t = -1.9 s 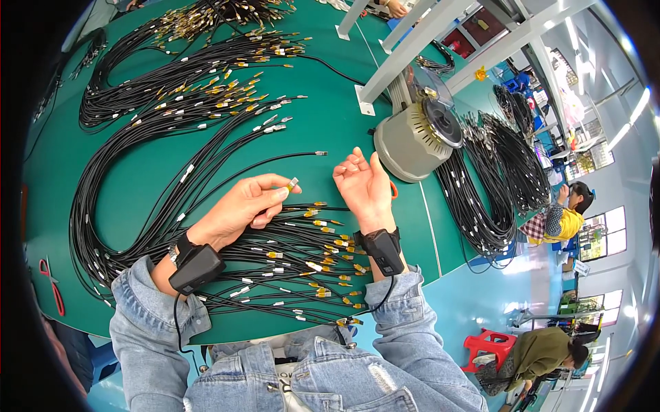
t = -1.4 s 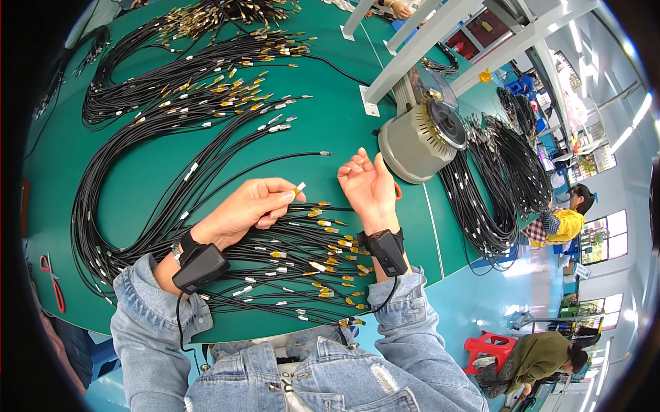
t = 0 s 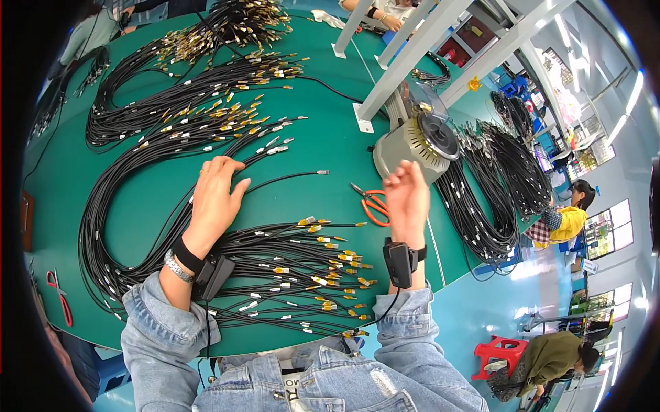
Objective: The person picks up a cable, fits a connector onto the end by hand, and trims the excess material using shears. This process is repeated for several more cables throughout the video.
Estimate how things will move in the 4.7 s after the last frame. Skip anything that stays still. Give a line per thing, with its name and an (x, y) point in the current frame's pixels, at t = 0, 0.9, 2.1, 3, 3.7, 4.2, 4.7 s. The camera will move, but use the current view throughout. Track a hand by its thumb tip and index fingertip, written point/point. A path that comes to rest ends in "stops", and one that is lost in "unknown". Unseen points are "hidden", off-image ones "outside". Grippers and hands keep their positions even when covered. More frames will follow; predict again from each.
black cable with metal connector: (280, 148) (325, 144) (320, 197) stops
left hand: (246, 183)/(241, 169) (252, 177)/(251, 163) (306, 206)/(311, 194) (305, 211)/(306, 203) (305, 213)/(305, 192) stops
right hand: (418, 165)/(404, 165) (451, 154)/(445, 157) (318, 211)/(316, 214) stops

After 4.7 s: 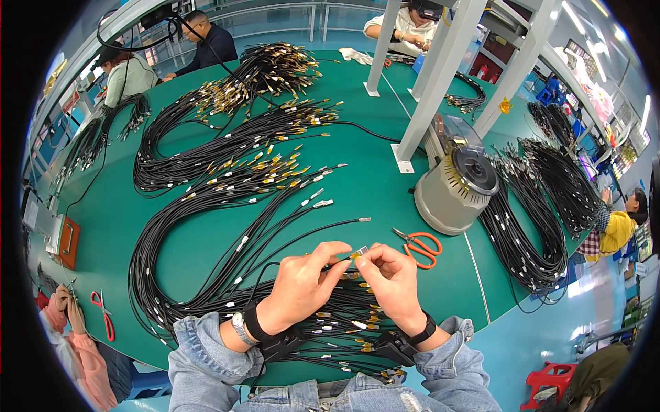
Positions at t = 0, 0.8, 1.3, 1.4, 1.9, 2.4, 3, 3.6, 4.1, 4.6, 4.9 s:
left hand: (345, 264)/(343, 247) (346, 264)/(343, 249) (346, 265)/(342, 249) (345, 264)/(341, 250) (347, 266)/(354, 253) (342, 262)/(349, 249) (343, 258)/(345, 248) (343, 261)/(338, 260) (344, 262)/(340, 266) (343, 258)/(348, 282) (346, 261)/(349, 287)

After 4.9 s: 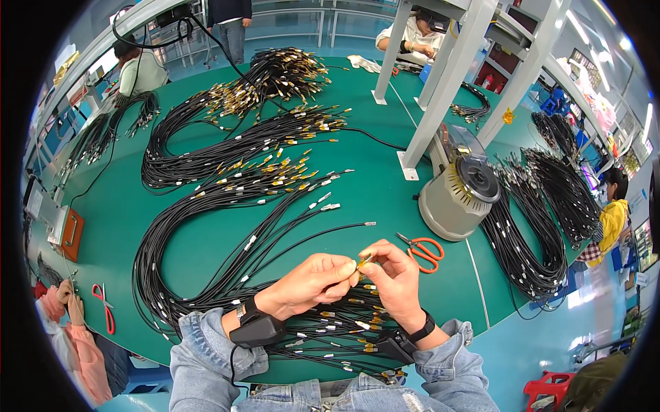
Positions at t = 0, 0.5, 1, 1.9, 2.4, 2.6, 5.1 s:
black cable with metal connector: (365, 260) (368, 256) (361, 259) (402, 274) (402, 274) (402, 274) hidden
black cable with metal connector: (367, 224) (367, 224) (367, 224) (367, 224) (366, 223) (374, 215) (370, 251)
small piece of yellow tape: hidden hidden hidden (481, 189) (419, 205) (417, 217) (367, 255)
left hand: (352, 261)/(354, 286) (356, 261)/(358, 285) (355, 268)/(359, 288) (300, 237)/(296, 228) (359, 230)/(356, 219) (363, 220)/(358, 218) unknown
right hand: (361, 267)/(362, 261) (367, 258)/(367, 262) (367, 255)/(360, 258) (484, 192)/(477, 197) (426, 213)/(420, 217) (422, 219)/(417, 225) (369, 263)/(369, 268)

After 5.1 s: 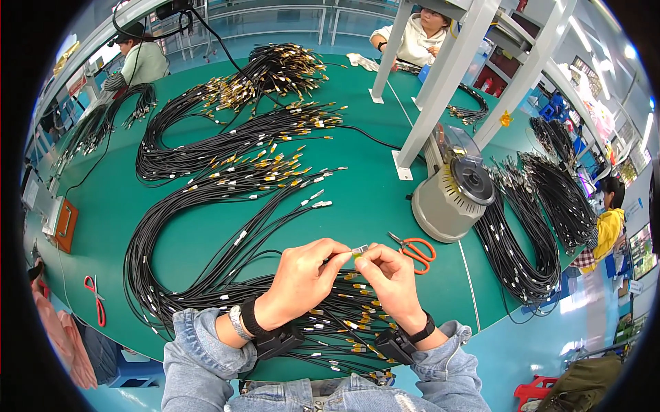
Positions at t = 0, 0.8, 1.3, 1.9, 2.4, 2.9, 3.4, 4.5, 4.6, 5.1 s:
black cable with metal connector: (359, 250) (362, 254) (367, 252) (361, 249) (361, 254) (362, 259) (364, 262) (394, 276) stops
right hand: (358, 262)/(358, 267) (359, 260)/(361, 268) (362, 260)/(363, 265) (358, 264)/(357, 261) (358, 262)/(358, 259) (358, 267)/(359, 262) (358, 266)/(356, 256) (466, 198)/(458, 200) (465, 196)/(457, 199) (471, 194)/(467, 198)

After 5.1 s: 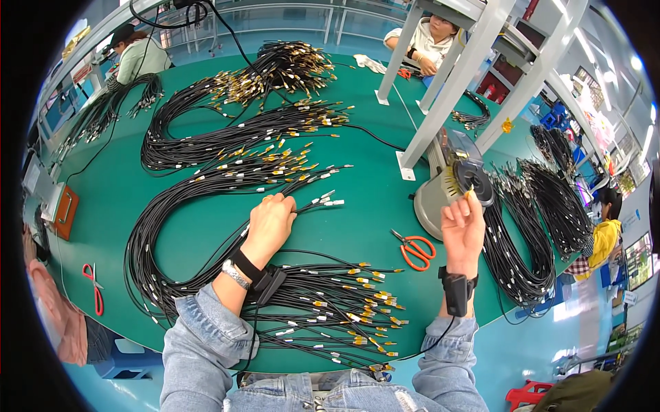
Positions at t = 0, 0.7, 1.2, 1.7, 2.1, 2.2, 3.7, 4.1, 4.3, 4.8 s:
black cable with metal connector: (336, 203) (370, 227) (364, 236) (368, 234) (374, 237) (373, 237) (371, 241) (371, 243) (373, 243) (368, 235)
small piece of yellow tape: (470, 190) (382, 232) (378, 238) (384, 240) (369, 245) stops
left hand: (291, 217)/(288, 210) (353, 233)/(354, 223) (315, 241)/(313, 235) (351, 242)/(352, 235) (348, 245)/(353, 239) (348, 245)/(353, 239) (346, 249)/(354, 241) (346, 252)/(360, 246) (346, 253)/(365, 245) (342, 245)/(359, 234)
right hand: (472, 196)/(468, 199) (386, 235)/(383, 237) (382, 240)/(376, 244) (386, 244)/(384, 251) (370, 251)/(368, 255) (370, 251)/(368, 255) (370, 251)/(366, 253) (370, 251)/(367, 253) (371, 252)/(368, 253) (378, 245)/(366, 246)

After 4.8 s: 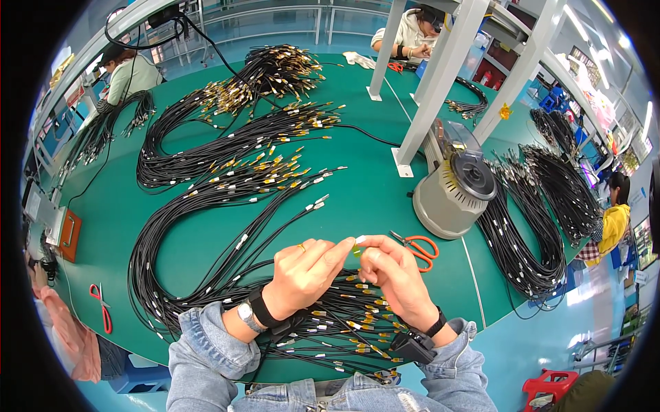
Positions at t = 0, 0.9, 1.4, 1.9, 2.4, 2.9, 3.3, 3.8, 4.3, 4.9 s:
black cable with metal connector: (360, 241) (360, 250) (360, 252) (362, 251) (358, 262) (364, 258) (352, 245) (352, 245) (352, 245) hidden
black cable with metal connector: (319, 205) (319, 205) (319, 205) (319, 205) (319, 205) (319, 205) (319, 205) (326, 206) (338, 229) (346, 239)
small piece of yellow tape: (357, 249) (357, 252) (357, 254) (358, 255) (356, 264) (361, 261) hidden hidden hidden hidden
small piece of yellow tape: hidden hidden hidden hidden hidden hidden hidden (453, 181) (358, 239) (349, 245)
left hand: (335, 252)/(350, 241) (347, 255)/(346, 253) (346, 255)/(344, 260) (349, 257)/(346, 265) (350, 260)/(351, 285) (351, 267)/(351, 275) (292, 226)/(289, 218) (300, 223)/(295, 218) (330, 236)/(330, 229) (338, 247)/(336, 244)
right hand: (371, 251)/(360, 252) (358, 261)/(358, 262) (358, 261)/(357, 260) (358, 262)/(360, 260) (357, 267)/(354, 263) (372, 247)/(361, 247) (463, 201)/(453, 200) (460, 183)/(455, 191) (363, 241)/(363, 248) (350, 248)/(351, 255)

